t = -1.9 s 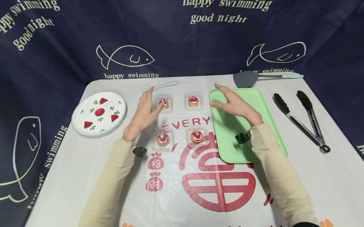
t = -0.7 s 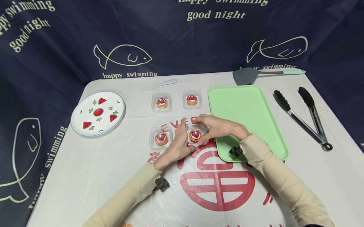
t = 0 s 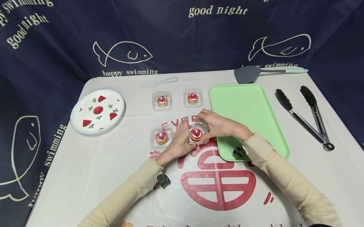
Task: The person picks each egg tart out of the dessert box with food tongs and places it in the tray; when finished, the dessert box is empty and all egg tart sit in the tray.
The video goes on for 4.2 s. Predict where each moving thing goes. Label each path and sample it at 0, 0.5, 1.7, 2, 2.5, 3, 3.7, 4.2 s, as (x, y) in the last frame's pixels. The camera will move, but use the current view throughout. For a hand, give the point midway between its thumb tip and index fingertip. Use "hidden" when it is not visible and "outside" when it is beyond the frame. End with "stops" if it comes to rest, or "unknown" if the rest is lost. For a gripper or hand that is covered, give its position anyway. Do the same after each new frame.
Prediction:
clear plastic dessert box: (196, 133) (197, 133) (197, 129) (197, 130) (195, 133) (197, 144) (199, 149) (198, 154)
left hand: (196, 131) (196, 131) (196, 131) (196, 130) (196, 131) (197, 150) (199, 160) (191, 149)
right hand: (200, 133) (200, 133) (200, 128) (207, 125) (205, 133) (204, 152) (207, 161) (199, 138)

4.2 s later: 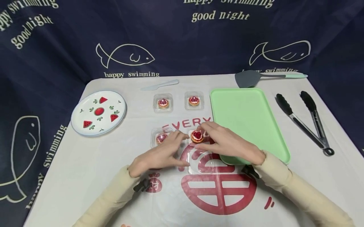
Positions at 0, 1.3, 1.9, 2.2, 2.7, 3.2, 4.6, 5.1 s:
clear plastic dessert box: (160, 137) (163, 139) (163, 138) (163, 137) (162, 137) (163, 136) (163, 145) (164, 153)
left hand: (193, 152) (162, 139) (162, 138) (162, 136) (162, 137) (163, 138) (164, 147) (165, 160)
right hand: (200, 141) (169, 141) (170, 140) (170, 138) (168, 137) (167, 134) (169, 150) (169, 159)

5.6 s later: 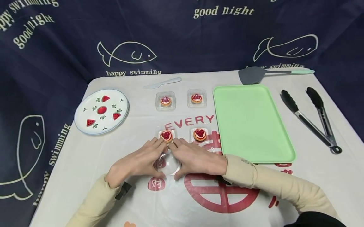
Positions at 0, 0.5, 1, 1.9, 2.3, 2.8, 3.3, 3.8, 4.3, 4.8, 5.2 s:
left hand: (169, 166) (170, 168) (180, 113) (192, 97) (197, 100) (196, 95) (196, 95) (196, 94) (200, 90) (200, 90) (199, 93)
right hand: (175, 165) (176, 160) (200, 104) (203, 96) (203, 97) (204, 96) (204, 94) (204, 93) (205, 90) (207, 90) (207, 94)

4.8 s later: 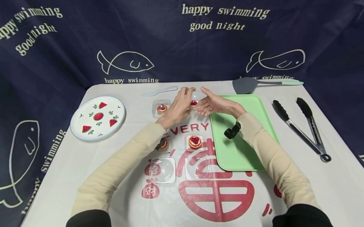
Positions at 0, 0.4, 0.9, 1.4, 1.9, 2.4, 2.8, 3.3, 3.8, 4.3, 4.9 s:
clear plastic dessert box: (196, 102) (194, 106) (193, 111) (193, 114) (193, 114) stops
left hand: (195, 99) (194, 101) (192, 113) (191, 123) (192, 121) (185, 109) (164, 94) (157, 106) (160, 106) stops
right hand: (202, 99) (202, 102) (200, 114) (201, 120) (202, 122) (201, 110) (187, 98) (172, 97) (166, 105) stops

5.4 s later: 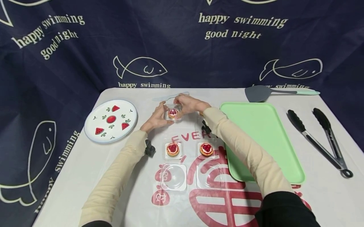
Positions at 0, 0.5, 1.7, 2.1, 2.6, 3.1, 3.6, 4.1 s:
clear plastic dessert box: (173, 112) (173, 112) (173, 109) (173, 107) (173, 111) (173, 118) (174, 123) (174, 121)
left hand: (172, 111) (172, 111) (173, 109) (172, 107) (171, 109) (170, 116) (172, 126) (173, 126)
right hand: (178, 112) (178, 111) (177, 108) (182, 102) (183, 109) (180, 115) (182, 124) (183, 125)

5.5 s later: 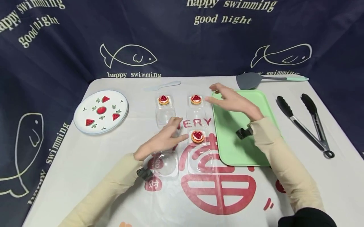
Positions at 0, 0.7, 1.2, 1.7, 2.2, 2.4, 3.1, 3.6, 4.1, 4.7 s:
black food tongs: (308, 127) (308, 127) (305, 126) (295, 109) (243, 113) (233, 120) (225, 126) (221, 128) (225, 126) (254, 107)
egg tart with red topping: (197, 137) (197, 137) (197, 137) (197, 137) (197, 137) (197, 137) (197, 137) (197, 137) (199, 132) (228, 105)
left hand: (188, 126) (197, 137) stops
right hand: (212, 93) (310, 111) (310, 132) (300, 115) (253, 115) (243, 121) (234, 128) (230, 130) (236, 127) (266, 108)

